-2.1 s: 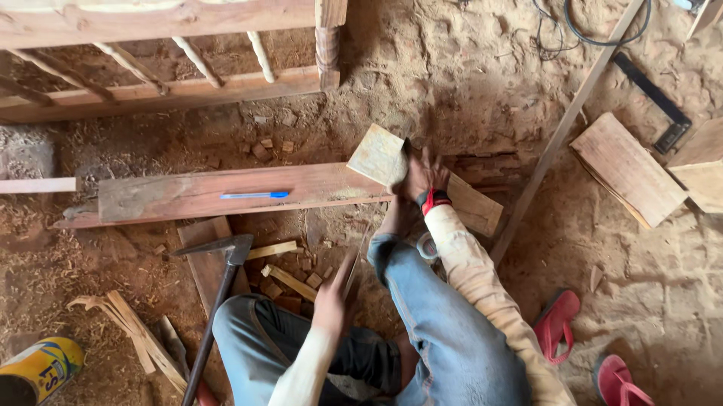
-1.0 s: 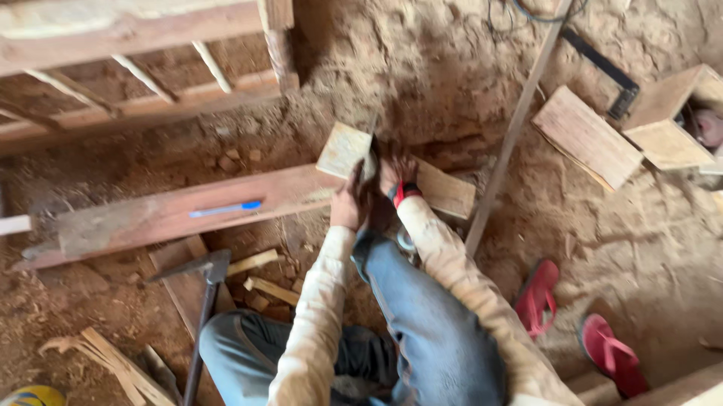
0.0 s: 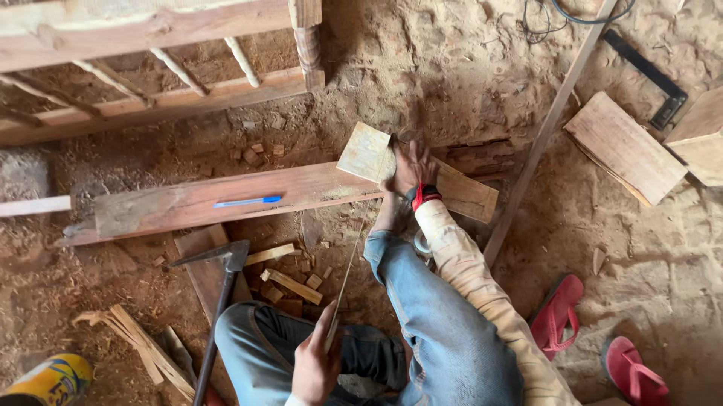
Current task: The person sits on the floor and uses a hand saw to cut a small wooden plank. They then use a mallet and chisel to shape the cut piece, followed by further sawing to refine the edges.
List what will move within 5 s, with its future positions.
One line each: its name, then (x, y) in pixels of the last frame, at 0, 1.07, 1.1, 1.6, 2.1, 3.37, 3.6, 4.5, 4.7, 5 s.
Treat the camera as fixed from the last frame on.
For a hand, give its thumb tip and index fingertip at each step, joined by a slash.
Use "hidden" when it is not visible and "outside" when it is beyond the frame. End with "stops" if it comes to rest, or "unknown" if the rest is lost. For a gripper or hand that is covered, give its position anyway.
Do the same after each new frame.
hand saw: (347, 276) (376, 188) (366, 218) (387, 151) (375, 177) (368, 199) (372, 183) (341, 287) (377, 174) (353, 255)
left hand: (339, 327)/(331, 293) (368, 238)/(364, 202) (361, 259)/(357, 225) (389, 180)/(378, 140) (376, 213)/(370, 176) (371, 232)/(365, 197) (372, 222)/(368, 186) (333, 342)/(329, 301) (378, 200)/(372, 169) (350, 294)/(343, 255)
right hand: (386, 182)/(395, 137) (395, 178)/(399, 143) (392, 180)/(398, 143) (396, 179)/(397, 140) (396, 170)/(394, 133) (395, 176)/(397, 138) (398, 179)/(395, 144) (385, 182)/(393, 132) (401, 187)/(399, 157) (393, 177)/(395, 133)

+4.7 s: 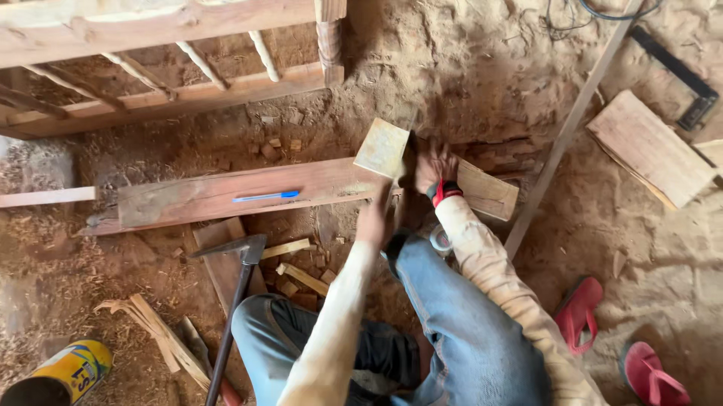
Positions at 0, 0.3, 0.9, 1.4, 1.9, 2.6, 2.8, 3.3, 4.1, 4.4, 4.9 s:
hand saw: (398, 169) (372, 250) (378, 223) (405, 148) (377, 224) (359, 267) (370, 260) (352, 307) (381, 218) (405, 149) (405, 142)
small pale notched wooden plank: (394, 156) (396, 155) (395, 154) (393, 151) (393, 155) (398, 152) (402, 146) (405, 139) (401, 141) stops
left hand: (398, 195)/(392, 164) (368, 289)/(363, 250) (379, 256)/(374, 222) (413, 171)/(403, 135) (379, 250)/(374, 216) (355, 308)/(352, 270) (358, 331)/(353, 288) (353, 358)/(341, 322) (380, 276)/(371, 237) (396, 203)/(393, 164) (404, 201)/(395, 161)
right hand: (419, 184)/(417, 153) (411, 173)/(414, 129) (409, 176)/(412, 130) (417, 170)/(417, 152) (411, 165)/(407, 127) (408, 168)/(419, 127) (421, 145)/(428, 112) (422, 138)/(413, 122) (414, 117)/(419, 118) (413, 118)/(416, 120) (414, 137)/(416, 125)

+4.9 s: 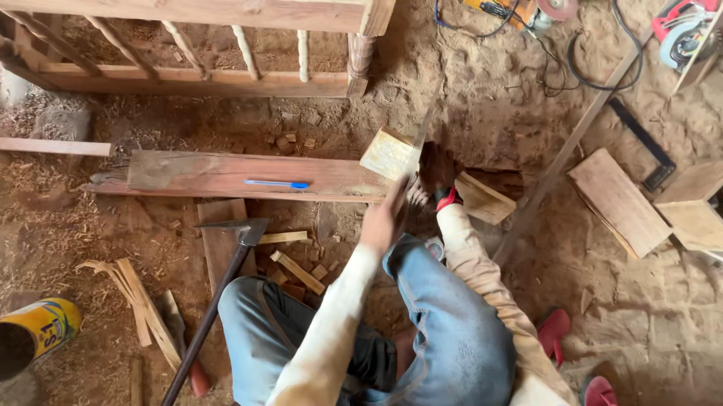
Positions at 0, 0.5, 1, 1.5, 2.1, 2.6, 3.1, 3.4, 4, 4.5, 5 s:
hand saw: (415, 155) (387, 225) (390, 209) (367, 274) (371, 279) (384, 236) (415, 161) (374, 267) (375, 276) (383, 243) (412, 162)
left hand: (405, 207)/(403, 169) (379, 289)/(371, 251) (388, 247)/(383, 212) (348, 347)/(351, 306) (346, 362)/(351, 316) (371, 288)/(374, 246) (412, 196)/(409, 159) (357, 341)/(359, 299) (354, 352)/(355, 308) (375, 303)/(371, 266) (409, 209)/(407, 170)

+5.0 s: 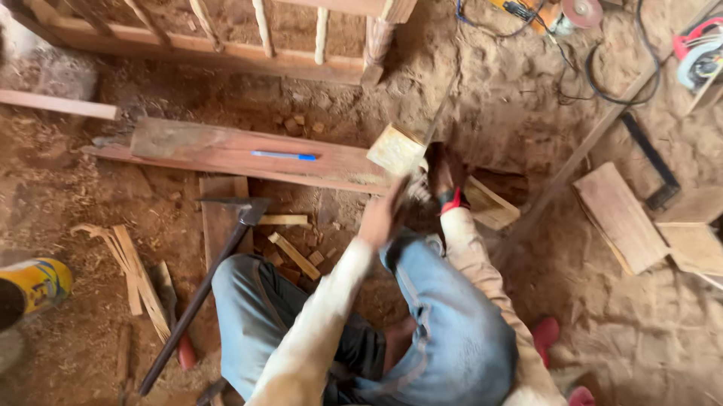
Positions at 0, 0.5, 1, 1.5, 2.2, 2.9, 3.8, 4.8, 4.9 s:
hand saw: (419, 156) (425, 145) (388, 223) (369, 271) (372, 260) (378, 236) (418, 158) (364, 260) (393, 200)
left hand: (412, 203)/(413, 164) (412, 187)/(420, 145) (373, 277)/(380, 238) (335, 357)/(345, 310) (344, 333)/(354, 288) (361, 293)/(367, 251) (410, 196)/(410, 156) (340, 321)/(352, 274) (375, 226)/(388, 192)

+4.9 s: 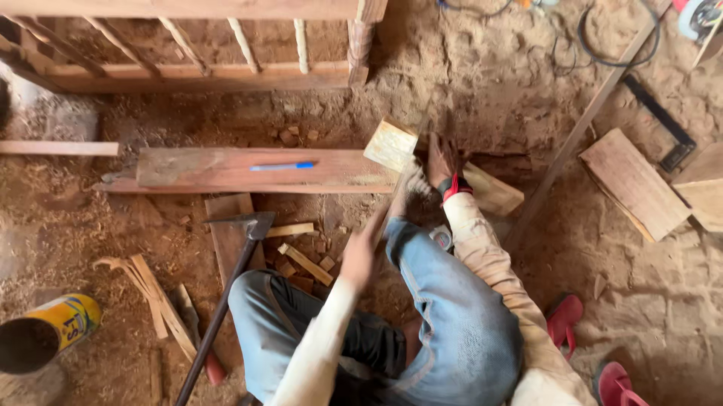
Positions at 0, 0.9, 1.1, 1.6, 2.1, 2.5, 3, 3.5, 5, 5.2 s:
hand saw: (395, 197) (403, 177) (368, 276) (376, 246) (411, 153) (392, 199) (361, 282) (373, 243) (380, 219) (412, 146)
left hand: (380, 225)/(389, 190) (394, 229)/(390, 185) (352, 339)/(351, 297) (373, 285)/(367, 245) (404, 197)/(401, 154) (377, 229)/(379, 199) (349, 339)/(348, 300) (366, 295)/(370, 251) (377, 260)/(375, 221) (413, 165)/(412, 128)
right hand: (433, 145)/(428, 124) (432, 149)/(430, 112) (411, 144)/(426, 129) (424, 147)/(427, 128) (425, 155)/(436, 121) (427, 140)/(427, 122) (413, 145)/(426, 129) (414, 139)/(425, 126) (413, 141)/(425, 124) (419, 149)/(428, 128)

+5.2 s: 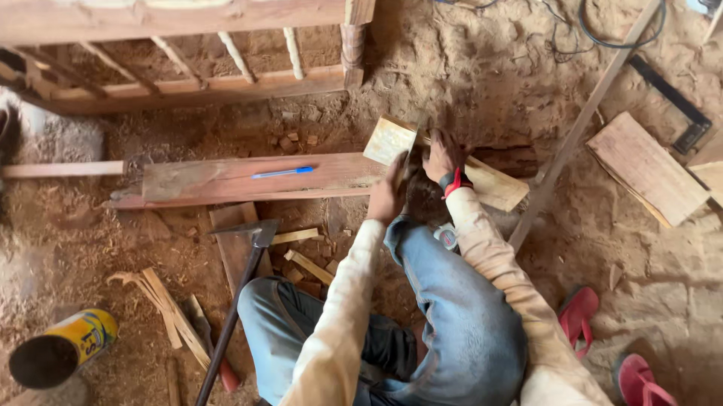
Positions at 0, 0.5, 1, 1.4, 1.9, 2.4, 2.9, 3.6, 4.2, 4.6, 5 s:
hand saw: (411, 147) (400, 174) (366, 279) (385, 211) (409, 154) (395, 189) (365, 280) (380, 237) (376, 247) (379, 250) (377, 256)
left hand: (414, 166)/(410, 129) (399, 208)/(394, 171) (361, 323)/(361, 281) (384, 255)/(381, 216) (406, 173)/(405, 135) (389, 230)/(383, 194) (355, 336)/(358, 292) (377, 278)/(374, 234) (371, 289)/(374, 249) (381, 283)/(374, 249) (374, 313)/(365, 283)

